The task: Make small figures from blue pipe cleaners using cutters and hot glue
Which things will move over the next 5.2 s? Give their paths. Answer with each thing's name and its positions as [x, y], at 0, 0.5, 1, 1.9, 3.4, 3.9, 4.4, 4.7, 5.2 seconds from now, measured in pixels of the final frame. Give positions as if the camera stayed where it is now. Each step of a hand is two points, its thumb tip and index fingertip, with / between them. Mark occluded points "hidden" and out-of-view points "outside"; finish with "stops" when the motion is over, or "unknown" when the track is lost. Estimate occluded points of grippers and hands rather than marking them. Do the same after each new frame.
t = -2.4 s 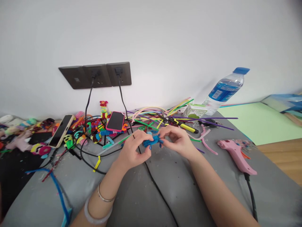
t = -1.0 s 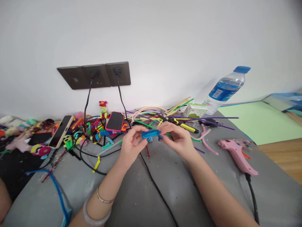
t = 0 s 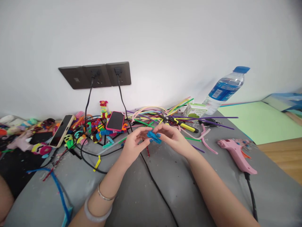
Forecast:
dark blue folded pipe cleaner piece: [154, 137] [156, 140] [155, 140] [153, 142] [146, 136] [130, 125] [135, 129] [146, 136] [149, 140]
light blue folded pipe cleaner piece: [149, 133] [149, 133] [149, 133] [149, 133] [149, 133] [149, 133] [152, 137] [162, 128] [158, 127]
left hand: [152, 138]/[152, 130] [153, 141]/[154, 134] [153, 140]/[152, 134] [152, 137]/[149, 139] [142, 134]/[145, 130] [127, 124]/[125, 122] [134, 128]/[133, 125] [146, 134]/[146, 130] [153, 139]/[152, 135]
right hand: [156, 133]/[153, 134] [156, 136]/[155, 136] [157, 137]/[154, 136] [156, 140]/[151, 135] [176, 117]/[166, 119] [159, 129]/[154, 127] [152, 139]/[147, 133] [158, 127]/[158, 124] [161, 126]/[159, 118]

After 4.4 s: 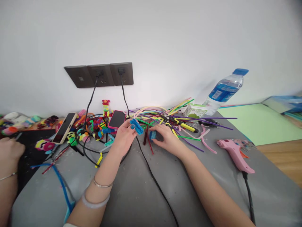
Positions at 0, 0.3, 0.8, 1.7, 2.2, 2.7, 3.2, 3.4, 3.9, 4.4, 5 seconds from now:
dark blue folded pipe cleaner piece: [137, 127] [147, 134] [150, 138] [151, 142] [149, 139] [151, 138] [152, 135] [152, 133] [150, 130] [150, 131] [155, 138]
light blue folded pipe cleaner piece: [153, 135] [163, 126] [159, 125] [156, 131] [166, 127] [159, 136] stops
left hand: [136, 125]/[135, 123] [148, 132]/[147, 129] [154, 137]/[153, 133] [155, 139]/[147, 135] [153, 136]/[153, 132] [153, 137]/[150, 133] [151, 136]/[149, 131] [151, 137]/[148, 130] [148, 132]/[145, 128] [149, 135]/[145, 129] [153, 142]/[151, 135]
right hand: [153, 138]/[148, 132] [159, 126]/[159, 123] [162, 124]/[160, 118] [159, 128]/[156, 125] [164, 123]/[161, 124] [156, 133]/[156, 137] [157, 134]/[154, 137] [157, 134]/[154, 136] [160, 126]/[156, 124] [156, 130]/[154, 128] [170, 120]/[168, 122]

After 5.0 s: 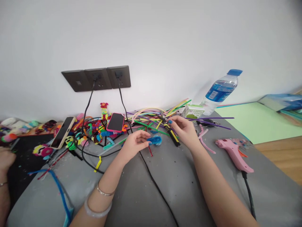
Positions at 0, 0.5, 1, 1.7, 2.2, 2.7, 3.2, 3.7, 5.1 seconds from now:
dark blue folded pipe cleaner piece: [154, 140] [161, 155] stops
left hand: [152, 144]/[150, 138] [154, 155]/[159, 151] [156, 156]/[157, 152] [154, 157]/[155, 152] [155, 157]/[156, 152] [156, 156]/[157, 152] [156, 157]/[156, 152] [154, 155]/[155, 151] [154, 155]/[155, 151]
right hand: [168, 122]/[166, 123] [159, 132]/[154, 134] [163, 130]/[160, 130] [164, 126]/[158, 125] [174, 122]/[174, 126] [176, 121]/[175, 124] [157, 117]/[149, 118] [150, 118]/[144, 119] [154, 117]/[147, 114]

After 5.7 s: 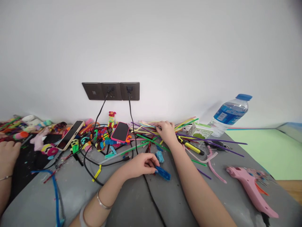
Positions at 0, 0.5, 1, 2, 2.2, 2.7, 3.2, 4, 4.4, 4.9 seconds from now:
dark blue folded pipe cleaner piece: [163, 173] [163, 173] [163, 172] [156, 168] stops
long light blue pipe cleaner: hidden [161, 116] [201, 109] [157, 137] [163, 143] [161, 152] [151, 159] [145, 170] [152, 165] [149, 163]
left hand: [157, 173]/[158, 168] [157, 173]/[158, 168] [158, 172]/[159, 167] [141, 137]/[144, 138] [139, 137]/[143, 145] [142, 140]/[148, 140] [140, 138]/[147, 144] [145, 147]/[144, 153] [147, 143]/[147, 151] [146, 143]/[145, 150]
right hand: [157, 127]/[154, 128] [163, 120]/[160, 120] [197, 108]/[196, 111] [154, 130]/[155, 139] [156, 131]/[161, 146] [151, 142]/[155, 154] [146, 156]/[154, 170] [142, 143]/[142, 144] [143, 142]/[143, 142] [140, 141]/[144, 143]

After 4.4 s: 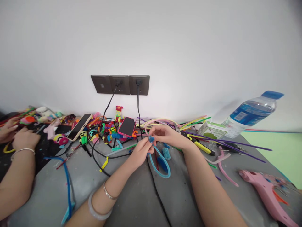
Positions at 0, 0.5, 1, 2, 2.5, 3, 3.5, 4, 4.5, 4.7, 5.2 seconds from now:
long light blue pipe cleaner: [159, 161] [156, 159] [149, 140] [153, 125] [174, 122] [133, 138] [139, 125] [157, 139] [167, 145] [157, 137] [160, 140]
left hand: [155, 139]/[154, 146] [153, 139]/[152, 146] [152, 136]/[150, 148] [139, 128]/[136, 141] [141, 130]/[139, 136] [144, 132]/[145, 129] [145, 132]/[145, 134] [160, 151]/[158, 153] [164, 155]/[160, 159] [159, 146]/[157, 150] [159, 150]/[159, 153]
right hand: [150, 138]/[150, 138] [148, 136]/[151, 138] [154, 122]/[155, 126] [167, 117]/[169, 123] [187, 110]/[189, 117] [148, 127]/[153, 132] [145, 140]/[151, 142] [157, 124]/[156, 133] [173, 113]/[171, 123] [173, 119]/[164, 122] [160, 124]/[159, 132]

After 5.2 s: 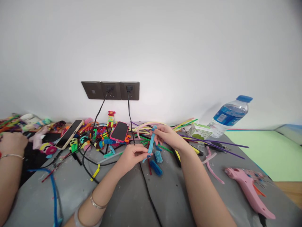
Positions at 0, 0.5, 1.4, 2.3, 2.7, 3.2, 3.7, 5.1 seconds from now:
long light blue pipe cleaner: [151, 144] [147, 137] [144, 136] [145, 137] [153, 142] [153, 144] [146, 139] [145, 137]
yellow and black wire cutters: [180, 151] [180, 151] [186, 141] [175, 153] [176, 146] [178, 147] [181, 135] [183, 143]
left hand: [151, 154]/[151, 157] [145, 147]/[145, 150] [145, 147]/[143, 149] [144, 148]/[145, 149] [149, 153]/[149, 157] [149, 153]/[149, 157] [146, 148]/[146, 150] [137, 138]/[136, 136]
right hand: [151, 128]/[151, 136] [163, 125]/[163, 134] [178, 136]/[177, 135] [170, 146]/[158, 149] [170, 142]/[157, 139] [170, 144]/[161, 133] [171, 129]/[172, 122] [148, 135]/[151, 140]

